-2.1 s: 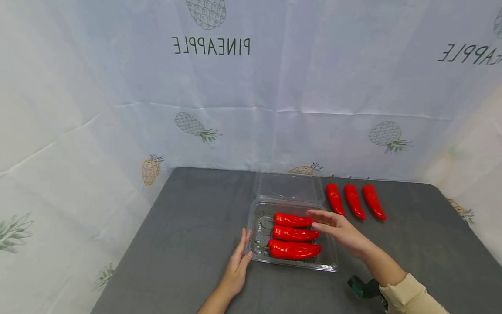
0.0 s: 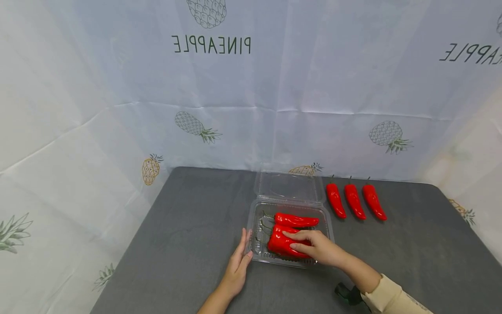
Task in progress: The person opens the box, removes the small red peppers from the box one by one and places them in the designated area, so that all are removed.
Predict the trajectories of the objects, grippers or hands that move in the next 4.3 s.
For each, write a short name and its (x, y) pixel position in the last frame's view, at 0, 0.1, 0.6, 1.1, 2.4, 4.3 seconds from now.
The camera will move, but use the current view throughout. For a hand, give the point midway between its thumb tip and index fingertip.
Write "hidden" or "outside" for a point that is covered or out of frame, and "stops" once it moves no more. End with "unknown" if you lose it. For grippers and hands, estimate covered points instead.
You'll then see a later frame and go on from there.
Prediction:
red pepper: (294, 246) (296, 244) (301, 238) (310, 232) (353, 215) hidden
left hand: (248, 243) (247, 243) (250, 244) (257, 247) (260, 253) (258, 252)
right hand: (287, 244) (289, 243) (298, 237) (308, 229) (359, 209) unknown

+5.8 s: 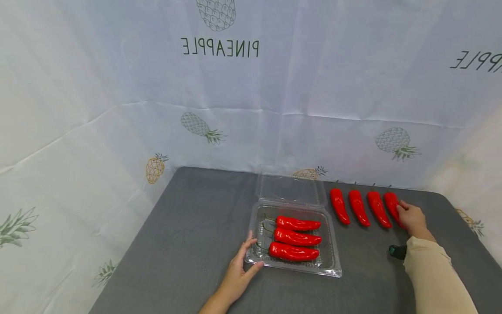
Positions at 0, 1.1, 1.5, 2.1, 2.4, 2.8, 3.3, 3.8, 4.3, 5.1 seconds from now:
right hand: (408, 205) (397, 194) (387, 195) (372, 197) (361, 199) (349, 201) (329, 210) (312, 222) (301, 241) (294, 259)

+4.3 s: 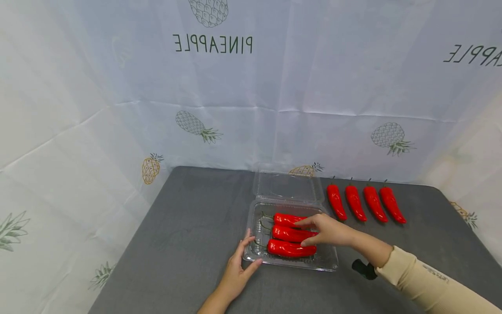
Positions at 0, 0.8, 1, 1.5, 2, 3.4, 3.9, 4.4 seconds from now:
red pepper: (291, 249) (290, 251) (289, 253) (288, 253) (287, 253) (305, 247) (327, 236) (347, 239)
right hand: (299, 238) (292, 256) (291, 260) (286, 259) (280, 254) (303, 242) (328, 229) (353, 231)

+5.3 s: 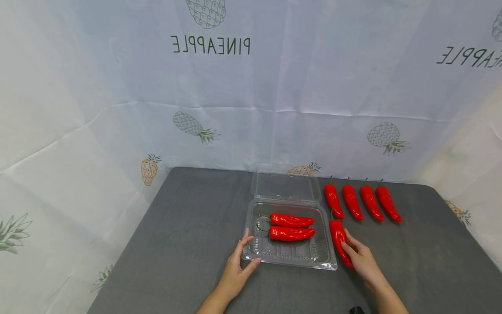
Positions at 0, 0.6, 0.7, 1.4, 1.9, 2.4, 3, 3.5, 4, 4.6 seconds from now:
right hand: (345, 239) (344, 239) (344, 239) (344, 240) (345, 237) (347, 231) (331, 215) (308, 215) (290, 224) (288, 243)

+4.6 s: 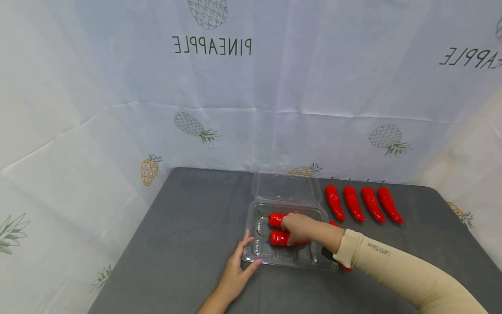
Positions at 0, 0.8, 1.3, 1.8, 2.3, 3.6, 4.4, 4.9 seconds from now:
red pepper: (287, 239) (283, 239) (287, 235) (297, 233) (310, 230) (360, 238) (359, 242) (358, 244)
right hand: (289, 244) (282, 247) (280, 237) (293, 231) (306, 226) (364, 232) (364, 235) (362, 237)

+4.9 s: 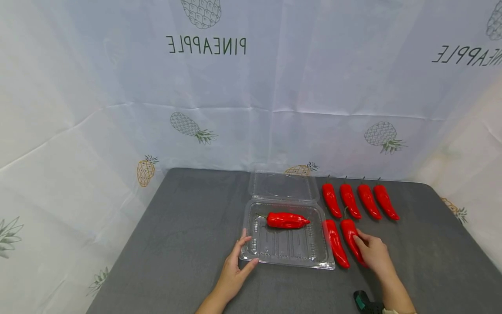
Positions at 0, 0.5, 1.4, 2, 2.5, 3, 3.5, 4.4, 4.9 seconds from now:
right hand: (359, 235) (359, 233) (355, 225) (335, 206) (301, 207) (284, 216) (280, 219) (282, 229) (280, 229)

